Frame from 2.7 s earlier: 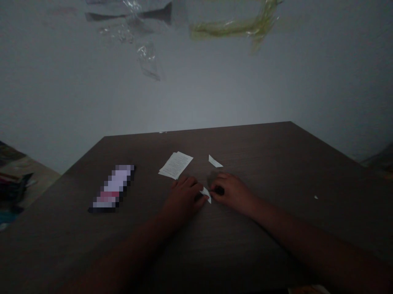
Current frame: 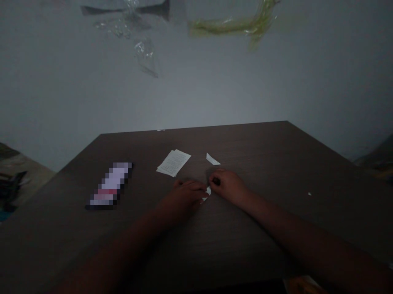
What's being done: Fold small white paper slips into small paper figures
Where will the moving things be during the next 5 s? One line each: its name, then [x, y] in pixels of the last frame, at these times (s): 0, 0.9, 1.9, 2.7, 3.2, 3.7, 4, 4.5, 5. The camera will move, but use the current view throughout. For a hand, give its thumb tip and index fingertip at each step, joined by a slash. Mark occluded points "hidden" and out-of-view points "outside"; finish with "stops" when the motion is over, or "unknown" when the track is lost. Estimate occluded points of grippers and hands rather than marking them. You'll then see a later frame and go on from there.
small white paper boat: [207, 193] [201, 181] [205, 183] [206, 186] [206, 185] [201, 178] [195, 172] [189, 167] [193, 167]
small white paper boat: [212, 160] [212, 160] [212, 160] [212, 160] [212, 160] [212, 160] [211, 159] [207, 160] [202, 179]
left hand: [196, 199]/[208, 201] [199, 186]/[196, 186] [207, 193]/[201, 184] [205, 197]/[208, 186] [204, 196]/[207, 185] [199, 189]/[200, 179] [192, 181]/[192, 173] [188, 174]/[186, 169] [188, 177]/[191, 168]
right hand: [210, 182]/[209, 185] [207, 186]/[207, 188] [201, 190]/[205, 189] [203, 189]/[207, 186] [204, 189]/[211, 187] [209, 176]/[213, 178] [215, 174]/[212, 167] [214, 176]/[207, 168] [213, 183]/[207, 188]

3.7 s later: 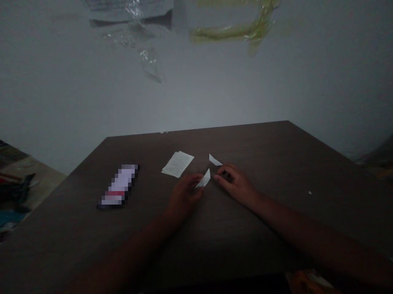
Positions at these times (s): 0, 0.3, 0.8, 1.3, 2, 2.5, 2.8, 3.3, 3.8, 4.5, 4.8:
small white paper boat: [204, 179] [199, 173] [193, 168] [197, 168] [204, 180] [206, 181] stops
small white paper boat: [214, 161] [214, 160] [210, 161] [206, 179] [209, 188] [209, 188] [208, 189] [208, 190] stops
left hand: [203, 189]/[203, 179] [196, 181]/[196, 174] [192, 175]/[190, 170] [192, 178]/[195, 169] [201, 187]/[204, 179] [200, 189]/[207, 184] [199, 187]/[206, 184] [199, 186]/[205, 184] [201, 187]/[206, 185] [199, 187]/[203, 184] [198, 187]/[202, 184]
right hand: [212, 177]/[216, 178] [218, 175]/[215, 167] [217, 176]/[210, 169] [216, 183]/[211, 188] [218, 183]/[214, 186] [219, 184]/[214, 185] [219, 185]/[214, 185] [218, 185]/[214, 187] stops

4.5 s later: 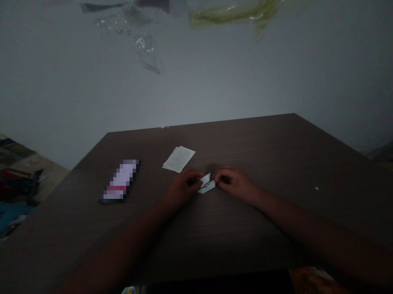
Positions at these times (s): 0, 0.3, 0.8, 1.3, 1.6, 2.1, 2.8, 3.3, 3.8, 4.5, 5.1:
left hand: [200, 183]/[204, 179] [200, 182]/[203, 179] [200, 182]/[203, 180] [208, 197]/[215, 186] [202, 191]/[213, 182] [200, 187]/[204, 186] [200, 183]/[205, 183] [200, 186]/[205, 185] [202, 183]/[205, 189] [198, 183]/[203, 181] [198, 184]/[203, 185]
right hand: [218, 182]/[215, 186] [218, 182]/[215, 184] [219, 182]/[215, 184] [217, 182]/[208, 177] [218, 180]/[214, 181] [217, 182]/[215, 183] [214, 182]/[211, 182] [214, 183]/[212, 183] [213, 182]/[211, 186] [216, 181]/[212, 182] [215, 181]/[212, 182]

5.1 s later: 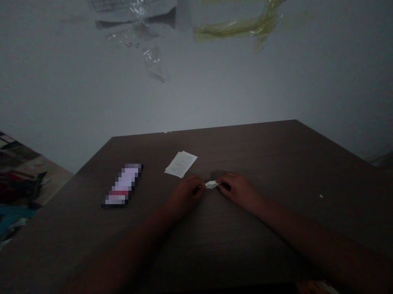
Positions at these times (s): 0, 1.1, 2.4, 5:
small white paper boat: [211, 185] [210, 188] [209, 166] [217, 165]
left hand: [200, 189]/[205, 191] [200, 189]/[205, 194] [180, 174]/[182, 180] unknown
right hand: [217, 187]/[214, 188] [215, 188]/[214, 193] [217, 180]/[216, 176] [220, 171]/[218, 168]

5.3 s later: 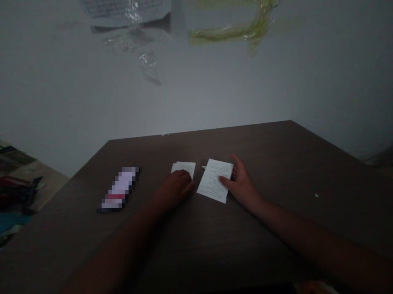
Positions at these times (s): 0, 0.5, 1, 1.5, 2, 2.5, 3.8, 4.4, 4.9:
stack of white paper slips: [183, 171] [179, 162] stops
single white paper slip: [216, 180] [205, 185] [210, 186] [210, 196] [209, 194] stops
left hand: [192, 183]/[193, 186] [184, 178]/[187, 168] [200, 198]/[206, 195] [202, 201]/[208, 202] [199, 196]/[202, 187] [197, 196]/[203, 187] [196, 198]/[200, 189] [199, 199]/[201, 191] [199, 199]/[200, 191]
right hand: [218, 176]/[225, 156] [214, 182]/[210, 172] [219, 178]/[210, 173] [220, 182]/[216, 187] [213, 190]/[209, 191] [213, 193]/[206, 196] [209, 204]/[202, 195] stops

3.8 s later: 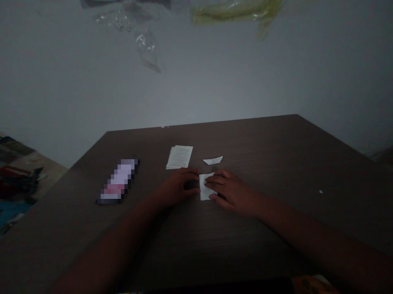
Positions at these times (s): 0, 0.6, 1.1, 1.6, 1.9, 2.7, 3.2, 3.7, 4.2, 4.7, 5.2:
left hand: [196, 191]/[200, 182] [199, 192]/[201, 184] [199, 192]/[200, 184] [199, 191]/[203, 183] [201, 192]/[203, 180] [201, 192]/[204, 179] [197, 189]/[201, 182] [199, 195]/[202, 186] [200, 192]/[203, 184] [199, 183]/[202, 176] [205, 188]/[207, 189]
right hand: [209, 197]/[201, 188] [209, 196]/[203, 192] [209, 198]/[201, 191] [208, 194]/[202, 191] [213, 182]/[209, 187] [216, 191]/[209, 181] [216, 196]/[209, 181] [215, 192]/[210, 183] [214, 184]/[215, 182] [214, 178]/[218, 176] [210, 182]/[211, 185]

